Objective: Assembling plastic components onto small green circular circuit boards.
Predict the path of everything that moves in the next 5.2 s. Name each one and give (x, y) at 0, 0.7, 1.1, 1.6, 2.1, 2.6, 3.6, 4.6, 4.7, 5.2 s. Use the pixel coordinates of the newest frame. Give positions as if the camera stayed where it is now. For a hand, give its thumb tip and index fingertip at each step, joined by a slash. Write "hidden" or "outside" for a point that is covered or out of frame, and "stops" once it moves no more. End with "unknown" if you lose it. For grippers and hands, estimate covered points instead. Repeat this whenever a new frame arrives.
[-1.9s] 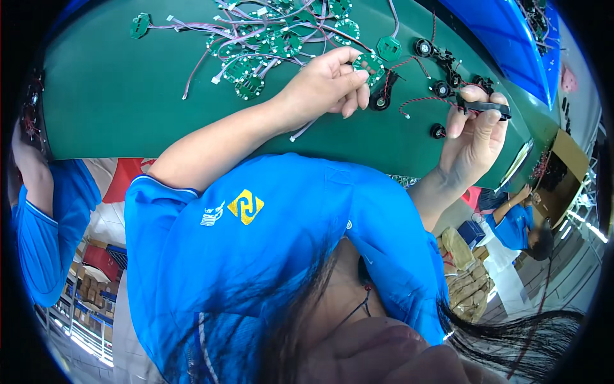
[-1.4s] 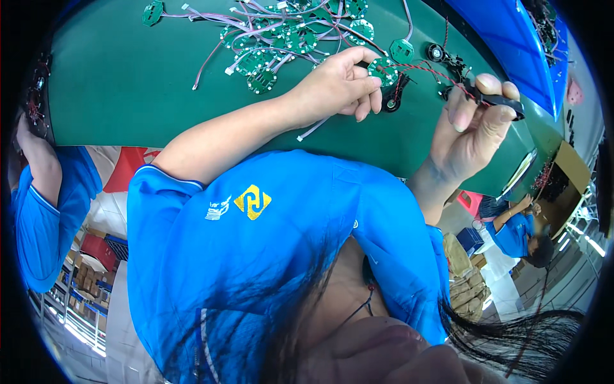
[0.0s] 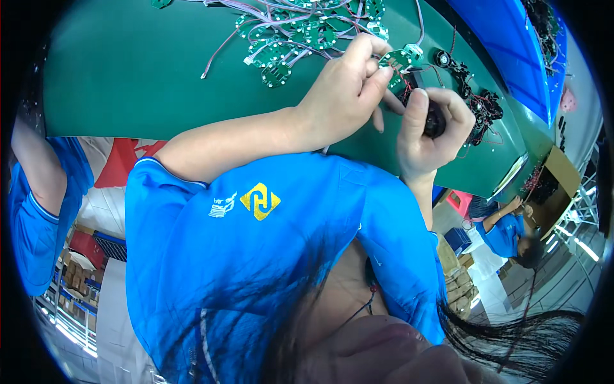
green circular circuit board with ribbon cable: (395, 65) (394, 67) (390, 63) (397, 78) (397, 79) (395, 75) (394, 76) (400, 84) stops
black plastic component with red-black wire: (429, 115) (430, 96) (421, 89) (433, 100) (420, 113) (417, 59) (421, 70) (421, 70) (421, 70) (422, 60)
left hand: (386, 77)/(395, 61) (380, 82)/(398, 58) (380, 82)/(386, 60) (388, 93)/(380, 89) (395, 107)/(376, 123) (393, 69)/(382, 96) (399, 81)/(390, 112) (397, 73)/(388, 101) stops
right hand: (408, 90)/(422, 88) (421, 70)/(421, 76) (404, 66)/(418, 66) (394, 109)/(398, 93) (421, 121)/(418, 111) (431, 129)/(432, 123) (407, 99)/(415, 94) (414, 89)/(428, 82) (412, 91)/(421, 87) (408, 85)/(415, 75)

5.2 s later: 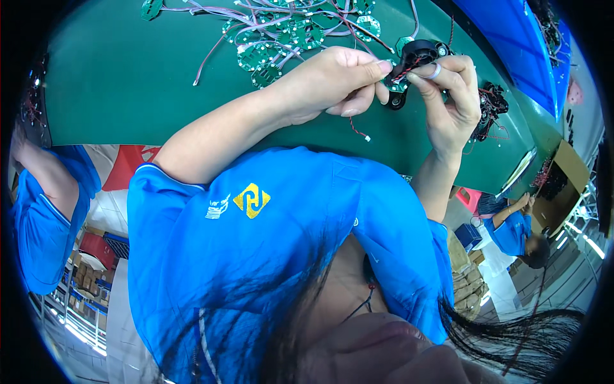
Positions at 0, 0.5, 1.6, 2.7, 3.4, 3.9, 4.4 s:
green circular circuit board with ribbon cable: (397, 79) (394, 73) (387, 65) (401, 58) (393, 46) (387, 61) (379, 60)
black plastic component with red-black wire: (417, 54) (409, 42) (407, 36) (399, 32) (394, 77) (403, 97) (387, 99)
left hand: (392, 66)/(383, 99) (390, 61)/(390, 94) (389, 63)/(392, 74) (383, 59)/(387, 68) (379, 58)/(381, 59) (371, 72)/(371, 72) (371, 72)/(374, 71)
right hand: (405, 81)/(410, 71) (405, 79)/(409, 71) (396, 73)/(399, 67) (436, 62)/(435, 66) (416, 72)/(417, 79) (412, 67)/(418, 79) (396, 69)/(405, 74)

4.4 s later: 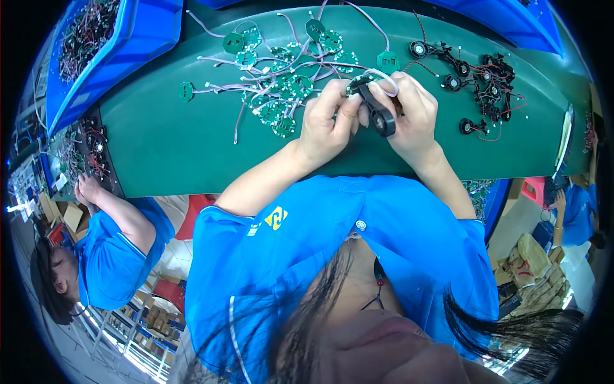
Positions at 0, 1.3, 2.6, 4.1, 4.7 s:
green circular circuit board with ribbon cable: (388, 62) (388, 62) (367, 22) (335, 47) (332, 47)
black plastic component with red-black wire: (418, 49) (418, 49) (431, 36) (474, 78) (448, 89)
right hand: (375, 87)/(384, 88) (391, 116)/(391, 105) (430, 45)/(435, 26) (461, 71)/(472, 51) (429, 87)/(438, 66)

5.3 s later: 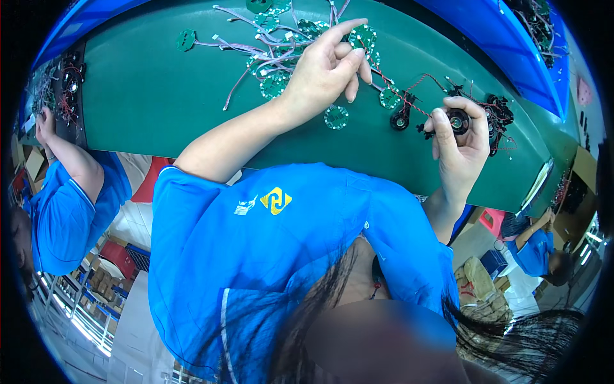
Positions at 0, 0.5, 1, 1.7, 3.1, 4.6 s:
green circular circuit board with ribbon cable: (363, 39) (378, 55) (378, 63) (375, 61) (363, 63) (387, 89)
black plastic component with red-black wire: (454, 122) (439, 96) (409, 93) (412, 85) (400, 74) (408, 112)
left hand: (362, 56)/(367, 25) (369, 73)/(377, 36) (375, 79)/(380, 53) (371, 82)/(379, 52) (362, 84)/(368, 59) (377, 95)/(366, 104)
right hand: (436, 115)/(449, 100) (416, 85)/(433, 71) (397, 79)/(405, 68) (398, 68)/(406, 69) (387, 60)/(394, 62) (397, 85)/(388, 80)

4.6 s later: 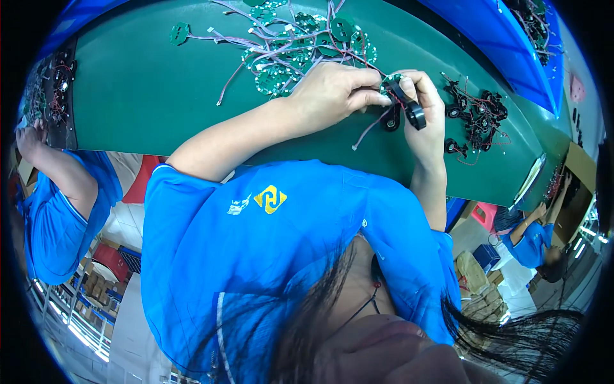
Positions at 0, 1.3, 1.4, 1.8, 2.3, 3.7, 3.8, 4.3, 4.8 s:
green circular circuit board with ribbon cable: (390, 87) (389, 78) (389, 76) (381, 70) (375, 58) (402, 72) (387, 38) hidden hidden
black plastic component with red-black wire: (412, 110) (404, 58) (406, 57) (401, 47) (404, 58) (388, 40) outside hidden hidden
left hand: (379, 93)/(368, 101) (381, 68)/(379, 87) (381, 68)/(380, 87) (378, 61)/(377, 78) (372, 60)/(372, 72) (381, 61)/(393, 86) (360, 27)/(376, 54) unknown
right hand: (399, 83)/(391, 78) (417, 86)/(421, 84) (410, 78)/(416, 77) (392, 72)/(400, 77) (389, 67)/(395, 77) (396, 86)/(401, 78) (392, 93)/(396, 86) (398, 107)/(398, 98) (397, 108)/(397, 98)

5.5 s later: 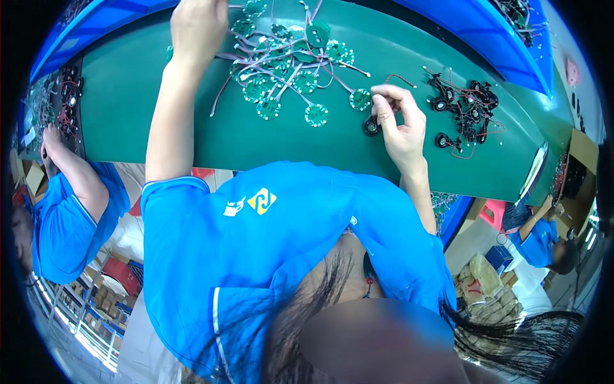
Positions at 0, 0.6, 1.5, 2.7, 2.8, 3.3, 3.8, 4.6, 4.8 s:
green circular circuit board with ribbon cable: hidden (376, 82) (365, 76) (339, 72) (339, 71) (354, 87) (335, 59) stops
black plastic component with red-black wire: (371, 127) (377, 124) (386, 120) (400, 72) (411, 74) (415, 72) (424, 82) (461, 103) (442, 96)
left hand: (218, 2)/outside (371, 88)/(389, 73) (353, 84)/(358, 72) (348, 78)/(350, 76) (348, 76)/(350, 74) (357, 77)/(367, 78) (342, 64)/(354, 68) (342, 68)/(348, 57) (342, 67)/(347, 51)
right hand: (378, 99)/(377, 88) (358, 107)/(357, 102) (390, 126)/(390, 105) (401, 82)/(409, 65) (409, 83)/(415, 66) (420, 75)/(410, 63) (410, 76)/(416, 73) (458, 95)/(454, 88) (442, 91)/(432, 84)

